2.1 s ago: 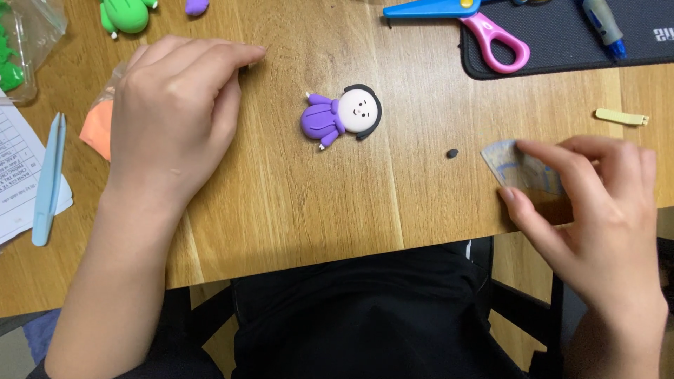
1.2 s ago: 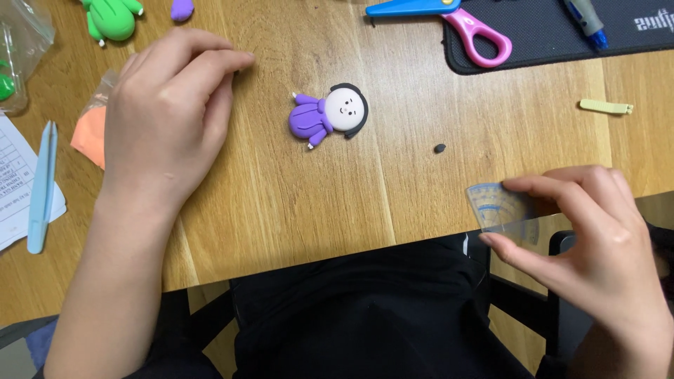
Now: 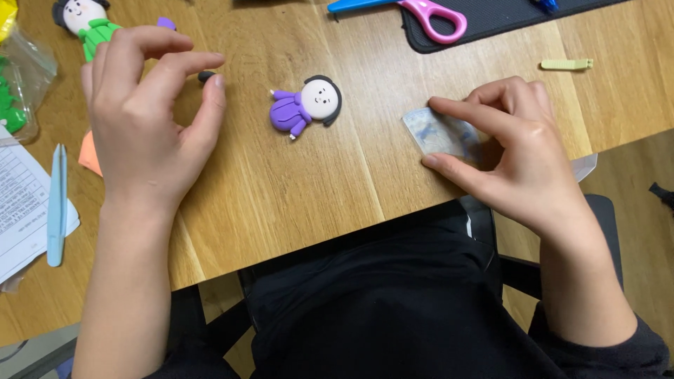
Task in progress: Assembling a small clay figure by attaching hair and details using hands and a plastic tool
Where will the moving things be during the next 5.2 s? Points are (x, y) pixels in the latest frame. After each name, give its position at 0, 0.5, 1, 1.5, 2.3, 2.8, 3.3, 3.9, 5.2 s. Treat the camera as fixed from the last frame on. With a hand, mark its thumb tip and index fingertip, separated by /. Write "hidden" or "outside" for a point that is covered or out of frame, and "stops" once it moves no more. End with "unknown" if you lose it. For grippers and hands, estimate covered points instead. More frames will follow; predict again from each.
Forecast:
purple clay doll: (304, 105) (304, 105) (304, 105) (304, 105) (304, 104) (308, 114) (306, 121) (279, 95) (291, 112)
clear plastic protractor piece: (439, 134) (446, 127) (452, 127) (492, 106) (427, 116) (489, 104) (420, 112) (436, 106) (479, 70)
left hand: (212, 74)/(214, 62) (215, 73)/(219, 67) (264, 96)/(254, 57) (294, 115)/(286, 66) (304, 114)/(298, 86) (309, 126)/(305, 102) (308, 128)/(304, 110) (282, 104)/(274, 70) (292, 110)/(287, 75)
right hand: (425, 159)/(431, 103) (429, 155)/(434, 101) (429, 154)/(434, 98) (474, 139)/(497, 69) (411, 151)/(420, 95) (471, 133)/(493, 78) (403, 146)/(412, 94) (414, 139)/(432, 81) (412, 137)/(424, 108)

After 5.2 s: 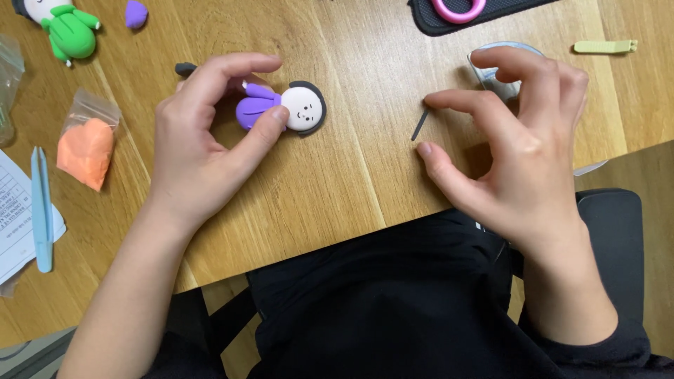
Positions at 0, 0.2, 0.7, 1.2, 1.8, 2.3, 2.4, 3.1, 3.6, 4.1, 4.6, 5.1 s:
purple clay doll: (282, 108) (283, 108) (281, 108) (269, 96) (251, 91) (269, 130) (273, 128) (288, 150) (275, 151) stops
clear plastic protractor piece: (503, 69) (503, 68) (504, 69) (496, 72) (500, 167) (497, 120) (465, 127) stops
small black clay strip: (420, 124) (419, 126) (418, 128) (417, 131) (417, 131) (417, 131) (417, 131) (376, 132) (334, 134) stops
left hand: (281, 107)/(274, 68) (281, 108)/(274, 67) (282, 108)/(273, 67) (274, 102)/(269, 66) (259, 100)/(251, 70) (291, 138)/(283, 112) (294, 141)/(291, 111) (305, 165)/(306, 138) (298, 170)/(290, 131) stops
right hand: (419, 136)/(434, 103) (418, 140)/(431, 106) (424, 140)/(432, 106) (440, 132)/(443, 94) (494, 194)/(515, 160) (482, 142)/(491, 108) (442, 138)/(441, 114) (416, 146)/(409, 135) (330, 122)/(311, 128) (327, 125)/(306, 131) stops

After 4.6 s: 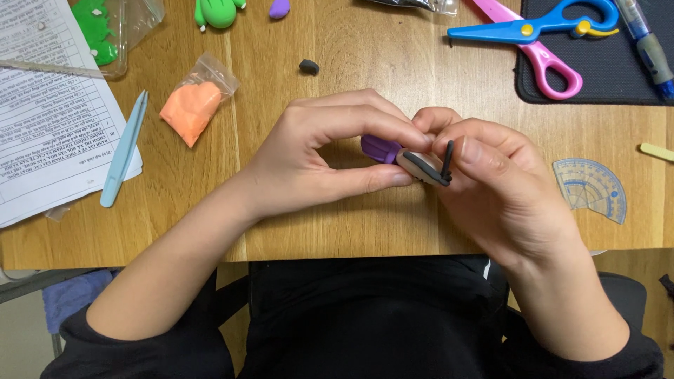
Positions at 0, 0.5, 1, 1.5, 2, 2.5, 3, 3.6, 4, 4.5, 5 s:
purple clay doll: (402, 159) (402, 158) (399, 150) (398, 148) (397, 149) (395, 145) (394, 148) (395, 147) (394, 148) (392, 140) (380, 108)
small black clay strip: (448, 159) (445, 159) (436, 145) (431, 145) (425, 153) (425, 150) (425, 155) (424, 154) (425, 155) (420, 139) (400, 85)
left hand: (411, 179)/(424, 146) (410, 179)/(423, 144) (410, 166)/(419, 138) (407, 166)/(417, 135) (408, 167)/(419, 134) (406, 165)/(416, 117) (408, 163)/(410, 133) (409, 162)/(412, 132) (409, 163)/(407, 136) (404, 156)/(400, 131) (394, 124)/(382, 67)
right hand: (461, 150)/(435, 150) (456, 151)/(434, 146) (499, 160)/(456, 116) (459, 172)/(448, 142) (456, 172)/(444, 146) (450, 175)/(450, 148) (449, 174)/(451, 154) (446, 171)/(450, 155) (445, 171)/(449, 154) (445, 169)/(453, 141) (450, 160)/(459, 127)

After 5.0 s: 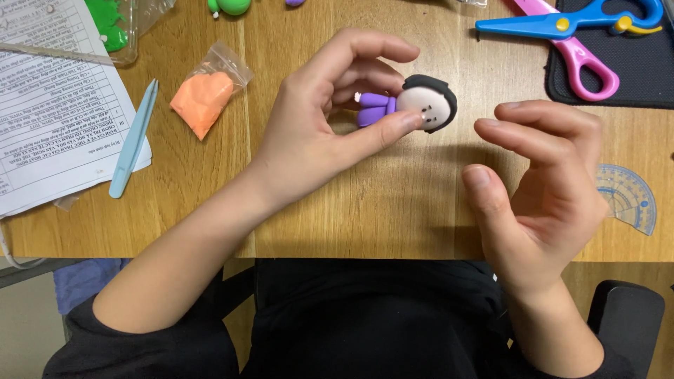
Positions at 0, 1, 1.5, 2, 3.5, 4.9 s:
purple clay doll: (405, 105) (416, 133) (416, 133) (404, 127) (391, 125) (391, 125)
small black clay strip: (428, 81) (436, 112) hidden hidden hidden hidden
black clay lump: (328, 57) (328, 57) (328, 57) (328, 57) hidden (353, 70)
left hand: (419, 123)/(411, 62) (430, 146)/(435, 108) (424, 138)/(435, 95) (407, 131)/(412, 81) (415, 139)/(447, 137) (351, 77)/(355, 51)
right hand: (477, 164)/(488, 128) (445, 165)/(461, 111) (491, 145)/(505, 100) (486, 145)/(504, 103) (428, 158)/(430, 146) (528, 137)/(511, 156)

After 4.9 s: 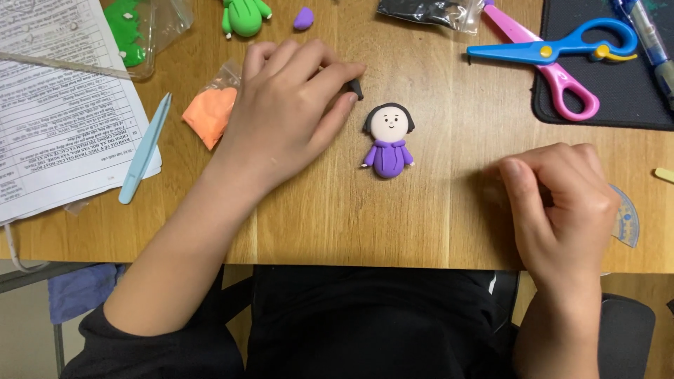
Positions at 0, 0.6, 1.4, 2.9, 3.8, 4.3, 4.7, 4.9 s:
clear plastic protractor piece: (625, 217) (625, 217) (538, 196) (530, 176) (565, 210) (567, 206) (566, 203) (574, 211)
right hand: (517, 154)/(501, 171) (571, 218)/(594, 174) (496, 221)/(528, 162) (459, 187)/(482, 139) (519, 235)/(517, 174) (515, 230)/(530, 167) (495, 216)/(511, 157) (525, 232)/(545, 173)

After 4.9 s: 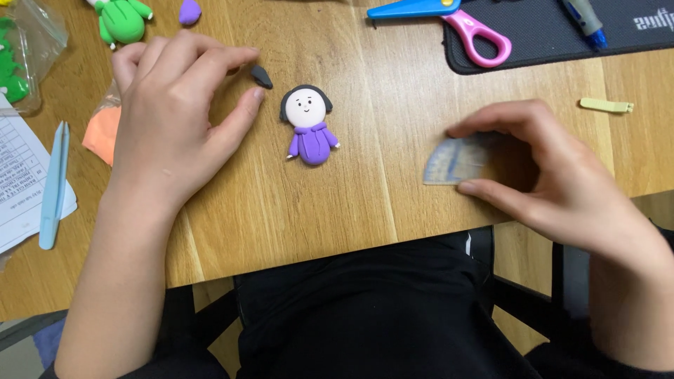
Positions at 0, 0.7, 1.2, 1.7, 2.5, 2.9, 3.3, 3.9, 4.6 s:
clear plastic protractor piece: (458, 160) (518, 149) (445, 153) (454, 164) (525, 145) (451, 167) (486, 173) (531, 151) (537, 103)
small black clay strip: (463, 159) (463, 159) (463, 159) (463, 159) (463, 159) (468, 165) (473, 170) stops
left hand: (258, 89)/(255, 59) (258, 87)/(254, 56) (256, 88)/(254, 56) (255, 88)/(254, 56) (269, 95)/(265, 52) (286, 111)/(285, 57) (283, 106)/(280, 56) (297, 115)/(292, 64) (297, 117)/(293, 69)
right hand: (463, 188)/(469, 124) (525, 189)/(570, 104) (454, 178)/(452, 118) (464, 186)/(456, 132) (530, 178)/(562, 116) (460, 190)/(457, 144) (500, 200)/(510, 147) (531, 177)/(562, 128) (505, 155)/(480, 142)

